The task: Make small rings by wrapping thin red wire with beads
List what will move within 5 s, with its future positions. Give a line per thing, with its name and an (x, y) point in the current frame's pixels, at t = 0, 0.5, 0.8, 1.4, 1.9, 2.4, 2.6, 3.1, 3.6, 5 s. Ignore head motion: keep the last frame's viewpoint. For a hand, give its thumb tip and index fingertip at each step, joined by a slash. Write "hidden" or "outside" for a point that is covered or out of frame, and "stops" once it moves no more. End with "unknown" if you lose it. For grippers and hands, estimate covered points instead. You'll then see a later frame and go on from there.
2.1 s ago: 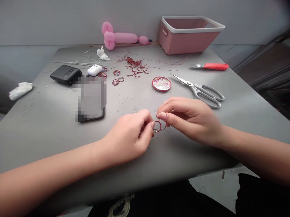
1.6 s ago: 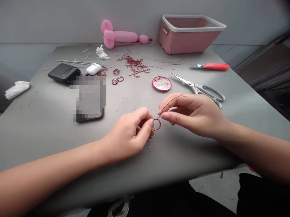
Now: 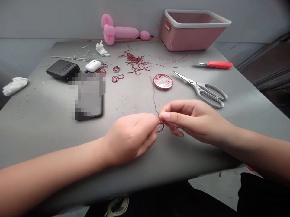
left hand: (153, 127)/(152, 137) (152, 123)/(154, 130) (149, 122)/(154, 129) (151, 121)/(151, 126) (151, 122)/(149, 131) (153, 121)/(152, 129) (151, 121)/(150, 131) (154, 127)/(154, 136) (151, 122)/(148, 131) (150, 120)/(149, 129)
right hand: (158, 120)/(162, 124) (165, 118)/(153, 119) (162, 119)/(154, 120) (157, 125)/(160, 130) (159, 123)/(160, 126) (170, 102)/(169, 114) (160, 108)/(162, 114) (157, 122)/(167, 128) (158, 119)/(157, 120) (158, 124)/(156, 127)

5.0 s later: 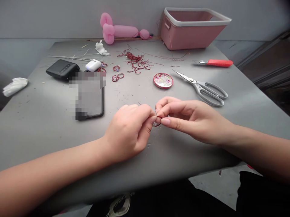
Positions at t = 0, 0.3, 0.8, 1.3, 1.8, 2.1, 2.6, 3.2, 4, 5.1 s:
red wire ring with bead: (157, 121) (159, 124) (162, 129) (163, 129) (159, 126) (160, 126) (158, 123) (160, 123) (160, 125) (159, 123)
left hand: (151, 119)/(150, 127) (152, 121)/(150, 130) (155, 126)/(155, 133) (155, 125)/(154, 135) (155, 123)/(152, 131) (155, 124)/(155, 129) (154, 121)/(152, 130) (155, 121)/(152, 131) (154, 123)/(152, 133) (155, 119)/(154, 129)
right hand: (159, 123)/(157, 125) (162, 124)/(159, 125) (160, 116)/(163, 133) (165, 104)/(170, 117) (164, 124)/(161, 126) (158, 129)/(162, 133) (162, 123)/(161, 126) (162, 115)/(160, 122) (166, 105)/(173, 109) (161, 120)/(166, 120)

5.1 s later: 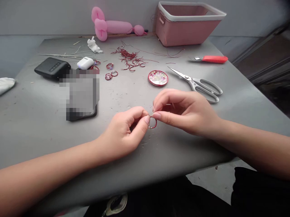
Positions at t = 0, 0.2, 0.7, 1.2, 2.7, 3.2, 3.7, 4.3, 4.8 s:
red wire ring with bead: (153, 122) (150, 120) (156, 129) (162, 134) (148, 110) (147, 106) (145, 102) (151, 113) (170, 164)
silver scissors: (192, 81) (192, 81) (192, 81) (192, 81) (192, 81) (195, 82) (197, 83) (192, 106) (188, 89)
round red dish of beads: (158, 78) (158, 78) (158, 78) (158, 78) (158, 78) (158, 78) (147, 79) (145, 82) (145, 82)
left hand: (148, 118)/(148, 129) (145, 117)/(145, 127) (150, 126)/(150, 136) (155, 130)/(152, 142) (147, 111)/(146, 115) (148, 112)/(144, 114) (143, 105)/(143, 104) (147, 117)/(149, 117) (162, 162)/(166, 169)
right hand: (153, 119)/(159, 119) (156, 120)/(158, 128) (159, 123)/(160, 126) (158, 120)/(171, 125) (183, 86)/(184, 77) unknown

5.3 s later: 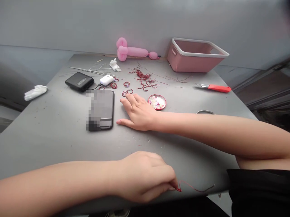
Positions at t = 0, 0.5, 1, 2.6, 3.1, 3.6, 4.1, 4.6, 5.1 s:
red wire ring with bead: (179, 189) (177, 187) (172, 161) (157, 122) (157, 123) (160, 128) (160, 131) (158, 130) (147, 102)
silver scissors: (203, 114) (203, 114) (203, 114) (201, 122) (191, 128) (188, 131) (188, 133) (181, 129) (176, 109)
left hand: (172, 188)/(173, 192) (171, 187)/(173, 191) (173, 162)/(169, 163) (153, 124)/(156, 122) (152, 123)/(159, 124) (154, 128)/(159, 130) (157, 132)/(158, 137) (158, 130)/(154, 130) (149, 103)/(147, 105)
right hand: (116, 124)/(121, 101) (116, 112)/(122, 114) (140, 97)/(156, 97) (214, 119)/(210, 116) (193, 155)/(205, 135) (193, 150)/(200, 134) (201, 125)/(202, 129) (195, 131)/(196, 135) (179, 117)/(192, 117)

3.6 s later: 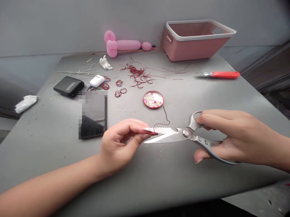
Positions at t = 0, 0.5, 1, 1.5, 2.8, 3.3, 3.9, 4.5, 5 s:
red wire ring with bead: (153, 134) (153, 139) (152, 136) (139, 104) (147, 118) stops
silver scissors: (188, 134) (188, 134) (181, 129) (172, 107) (176, 117) stops
left hand: (147, 134)/(151, 137) (150, 140)/(151, 147) (152, 135)/(148, 136) (141, 104)/(140, 107) (152, 121)/(140, 120) (149, 121)/(142, 120) (149, 122)/(143, 121) (152, 123)/(147, 120) (157, 123)/(148, 122)
right hand: (195, 156)/(203, 135) (203, 124)/(204, 129) (198, 130)/(199, 134) (178, 115)/(193, 115) (169, 126)/(188, 119) (169, 125)/(187, 116) (170, 123)/(190, 115) (180, 115)/(195, 118) (176, 117)/(200, 119)

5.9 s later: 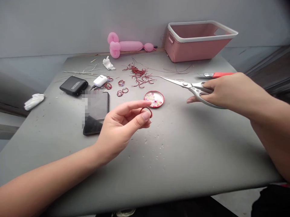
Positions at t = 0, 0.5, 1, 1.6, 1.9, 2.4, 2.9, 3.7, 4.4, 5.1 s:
red wire ring with bead: (146, 113) (158, 126) (168, 133) (163, 126) (161, 130) (163, 133) (162, 135) (170, 134) (168, 146) (177, 126)
silver scissors: (191, 87) (194, 92) stops
left hand: (151, 115)/(148, 105) (160, 124)/(155, 126) (169, 135)/(165, 144) (166, 129)/(165, 131) (163, 131)/(157, 137) (166, 136)/(167, 140) (171, 145)/(162, 146) (171, 180)/(186, 157) (163, 179)/(175, 162) (158, 160)/(160, 163)
right hand: (185, 103)/(215, 100) (165, 133)/(166, 125) (169, 134)/(169, 140) (167, 125)/(163, 121) (164, 134)/(159, 128) (164, 137)/(159, 131) (165, 141)/(156, 133) (170, 138)/(161, 134) (172, 150)/(163, 143) (176, 136)/(172, 126)

